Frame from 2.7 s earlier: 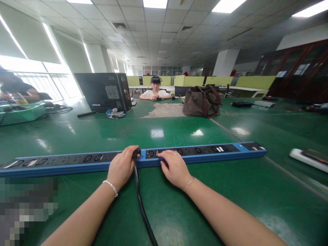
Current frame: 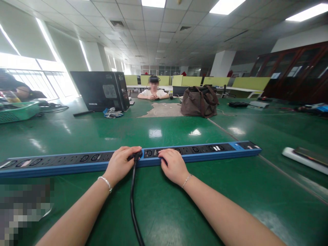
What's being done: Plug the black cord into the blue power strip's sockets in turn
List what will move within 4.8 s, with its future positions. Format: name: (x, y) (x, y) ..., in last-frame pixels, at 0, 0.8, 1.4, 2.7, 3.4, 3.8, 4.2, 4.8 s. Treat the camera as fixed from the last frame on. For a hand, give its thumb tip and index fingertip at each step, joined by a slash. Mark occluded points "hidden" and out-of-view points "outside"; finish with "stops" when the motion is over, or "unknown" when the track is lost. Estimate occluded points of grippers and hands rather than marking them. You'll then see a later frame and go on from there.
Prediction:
right hand: (163, 160)/(158, 158) (163, 160)/(158, 158) (162, 160)/(158, 158) (136, 160)/(137, 150) (137, 156)/(137, 150) stops

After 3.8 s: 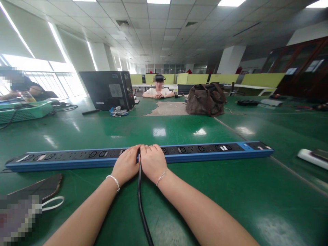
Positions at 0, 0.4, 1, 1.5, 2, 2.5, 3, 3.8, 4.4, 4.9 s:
black power cord plug: (140, 154) (142, 152) (142, 152) (149, 145) (161, 145) (181, 147) (173, 148) (175, 150) stops
left hand: (138, 157)/(143, 147) (141, 158)/(142, 146) (141, 158)/(142, 147) (143, 158)/(142, 147) stops
right hand: (142, 154)/(142, 150) (143, 153)/(141, 147) (143, 152)/(141, 148) (145, 145)/(146, 139) (156, 141)/(155, 140) (176, 144)/(173, 143) (170, 145)/(169, 144) (171, 147)/(170, 146) stops

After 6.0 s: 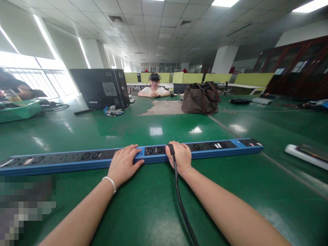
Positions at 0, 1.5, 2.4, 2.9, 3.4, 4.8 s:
black power cord plug: (171, 149) (211, 144) stops
right hand: (168, 146)/(167, 146) (205, 142)/(202, 142) stops

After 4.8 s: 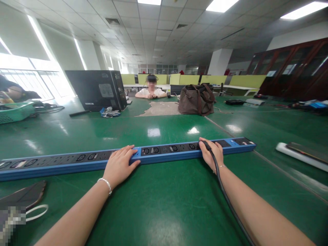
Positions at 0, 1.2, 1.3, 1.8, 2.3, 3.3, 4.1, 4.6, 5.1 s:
black power cord plug: (206, 145) (237, 140) (234, 141) (234, 141) (233, 141) (232, 142) (243, 141) (252, 140) (241, 141)
right hand: (201, 142)/(198, 140) (230, 137)/(226, 136) (229, 137)/(224, 136) (226, 137)/(223, 136) unknown

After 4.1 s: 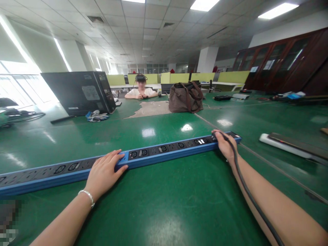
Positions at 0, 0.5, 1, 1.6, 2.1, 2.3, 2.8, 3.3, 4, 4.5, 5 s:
black power cord plug: (230, 135) (237, 134) (228, 135) (226, 137) (226, 137) (226, 136) (236, 131) (221, 136) (219, 137) (219, 139) (227, 131)

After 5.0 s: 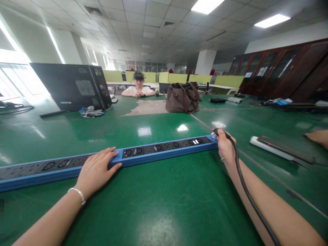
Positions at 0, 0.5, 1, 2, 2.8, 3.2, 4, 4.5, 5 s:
black power cord plug: (220, 133) (190, 140) (187, 142) (188, 143) (188, 142) (188, 142) (197, 135) (158, 143) (149, 146)
right hand: (216, 131)/(211, 131) (184, 138)/(182, 137) (184, 140)/(183, 138) (184, 142)/(184, 138) (184, 142)/(184, 138) (184, 141)/(183, 137) (197, 133)/(191, 133) (156, 140)/(153, 140) (145, 144)/(146, 143)

